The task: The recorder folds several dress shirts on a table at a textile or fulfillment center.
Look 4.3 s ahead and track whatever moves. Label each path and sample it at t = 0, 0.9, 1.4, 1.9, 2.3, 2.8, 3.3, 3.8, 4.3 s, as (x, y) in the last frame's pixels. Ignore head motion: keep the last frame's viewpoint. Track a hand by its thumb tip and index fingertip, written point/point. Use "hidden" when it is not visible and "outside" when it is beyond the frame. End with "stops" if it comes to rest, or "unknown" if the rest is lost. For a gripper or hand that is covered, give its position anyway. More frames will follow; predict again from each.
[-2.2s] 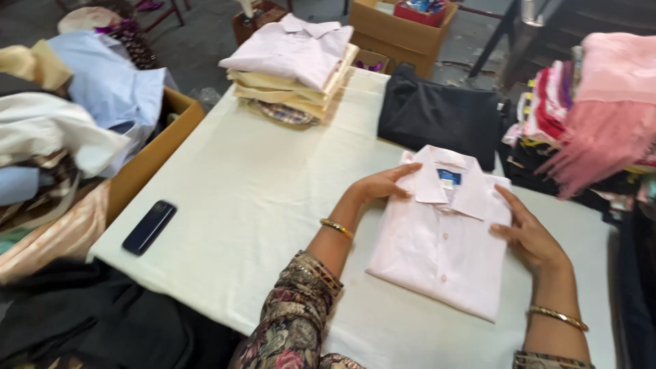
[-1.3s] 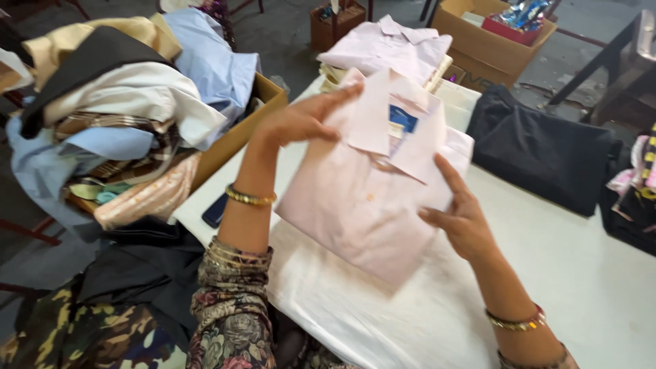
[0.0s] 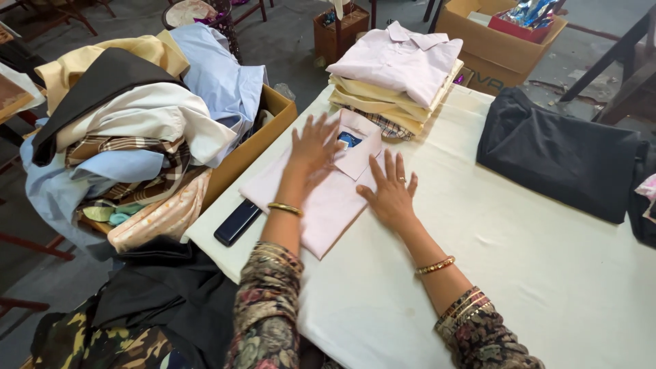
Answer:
folded pale pink dress shirt: (323, 187) (343, 170) stops
pale grey-white dress shirt: (154, 118) (154, 118) (119, 110) (122, 115) (275, 140) (470, 230) (566, 249) (550, 243) (608, 259)
left hand: (342, 143)/(336, 120) (296, 122)/(294, 114) (188, 99)/(185, 100) (183, 84)/(182, 96) (345, 98)/(352, 104) (637, 321)/(645, 306) (417, 216)/(435, 191) (558, 285)/(594, 288) (482, 232)/(487, 185)
right hand: (357, 188)/(372, 154) (464, 237)/(467, 208) (479, 258)/(480, 229) (472, 260)/(473, 231) (471, 265)/(478, 227) (631, 324)/(652, 294) outside (605, 310)/(596, 271) (649, 289)/outside

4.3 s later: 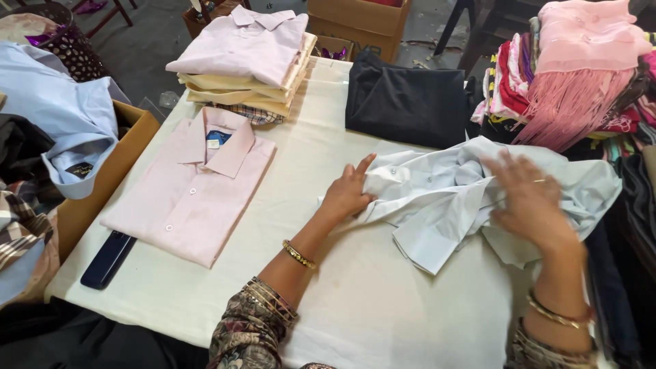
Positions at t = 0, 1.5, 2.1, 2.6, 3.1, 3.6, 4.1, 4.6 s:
pale grey-white dress shirt: (466, 195) (361, 268) (402, 222) (395, 217) (399, 197) (404, 180) (381, 178) (373, 171)
left hand: (374, 198)/(370, 154) (281, 160)/(253, 135) (304, 158)/(288, 134) (343, 152)/(332, 128) (304, 105)/(307, 91) (316, 144)/(323, 122) (384, 296)/(412, 282) (367, 171)/(374, 167)
right hand: (502, 211)/(497, 161) outside (522, 179)/(529, 150) (496, 195)/(523, 164) (534, 115)/(542, 108) (498, 149)/(493, 123) (484, 254)/(474, 223) (424, 211)/(434, 181)

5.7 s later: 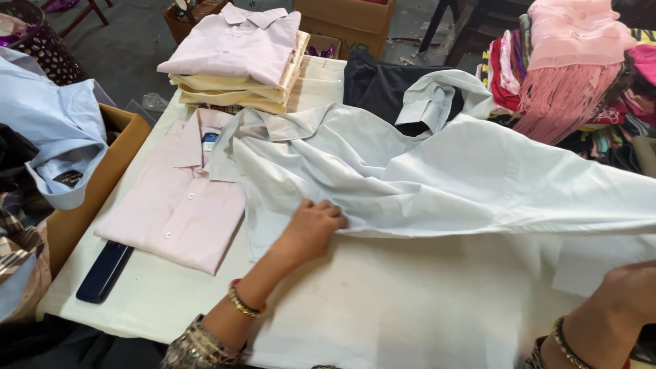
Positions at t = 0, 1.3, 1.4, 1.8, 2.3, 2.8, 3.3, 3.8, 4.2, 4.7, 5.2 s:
pale grey-white dress shirt: (400, 179) (363, 164) (364, 165) (395, 184) (383, 200) (372, 209) (365, 203) (374, 208) (362, 202) (365, 179) (361, 185)
left hand: (328, 241)/(345, 229) (246, 174)/(250, 178) (255, 181)/(257, 181) (272, 236)/(277, 227) (185, 219)/(190, 208) (243, 202)/(242, 180) (289, 146)/(284, 124) (267, 115)/(274, 118) (264, 107)/(267, 104) (296, 140)/(283, 109) (291, 149)/(289, 119)

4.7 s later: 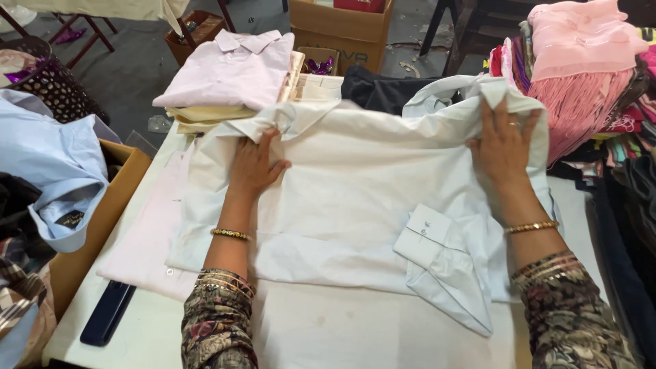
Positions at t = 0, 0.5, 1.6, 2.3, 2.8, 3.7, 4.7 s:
pale grey-white dress shirt: (364, 200) (361, 204) (383, 195) (391, 196) (402, 192) (404, 208) (405, 210)
left hand: (291, 162)/(275, 132) (287, 171)/(283, 140) (412, 91)/(422, 89) (270, 234)/(278, 209) (227, 205)/(224, 183) (200, 235)/(203, 201) (232, 201)/(244, 185)
right hand: (462, 144)/(489, 93) (468, 144)/(452, 128) (522, 226)/(527, 216) (517, 249)/(530, 226) (536, 241)/(553, 227) (575, 293)/(584, 279) (551, 262)/(550, 250)

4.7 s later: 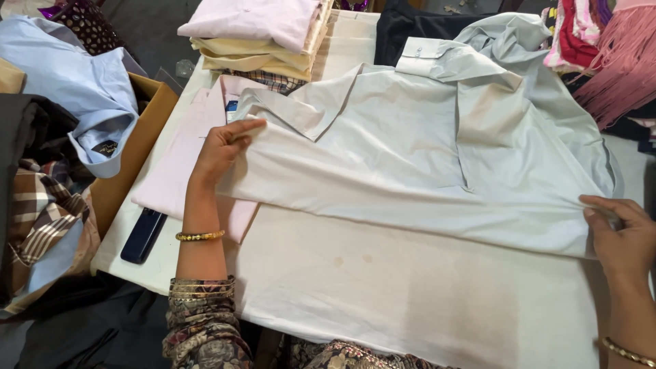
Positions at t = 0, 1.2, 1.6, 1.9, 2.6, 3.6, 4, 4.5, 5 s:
pale grey-white dress shirt: (430, 159) (428, 159) (421, 161) (411, 147) (419, 155) (410, 151) (425, 155) (430, 148) (419, 152)
left hand: (257, 148)/(269, 131) (356, 211)/(361, 175) (325, 188)/(324, 163) (337, 201)/(339, 168) (321, 189)/(320, 159) (336, 144)/(325, 114) (450, 77)/(458, 48) (411, 49)/(413, 6) (415, 87)/(403, 16)
right hand: (579, 216)/(580, 204) (476, 224)/(489, 184) (459, 203)/(465, 166) (432, 218)/(432, 181) (493, 231)/(499, 192) (526, 206)/(539, 174) (527, 207)/(540, 175) (523, 205)/(538, 175) (459, 182)/(464, 158)

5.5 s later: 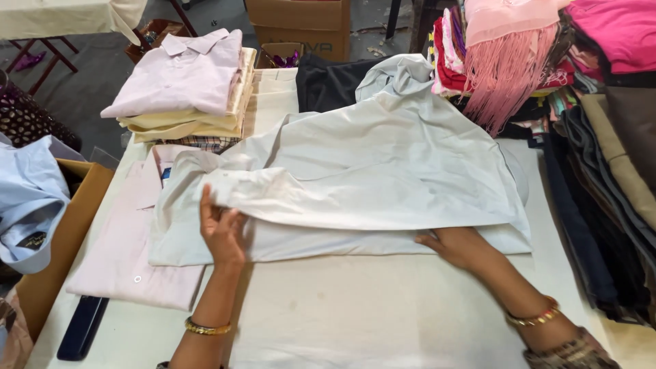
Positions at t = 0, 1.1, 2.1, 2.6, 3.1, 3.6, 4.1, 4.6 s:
pale grey-white dress shirt: (354, 179) (348, 189) (366, 186) (353, 177) (356, 187) (365, 188) (367, 208) (355, 206)
left hand: (237, 208)/(209, 180) (202, 224)/(203, 208) (206, 235)/(210, 217) (330, 224)/(333, 194) (250, 265)/(266, 230) (227, 250)/(246, 230) (196, 284)/(228, 260) (339, 275)/(347, 234)
right hand: (416, 236)/(419, 213) (507, 256)/(494, 250) (534, 252)/(522, 245) (382, 240)/(380, 204) (496, 276)/(485, 246) (531, 254)/(514, 240) (564, 312)/(529, 276) (402, 272)/(390, 229)

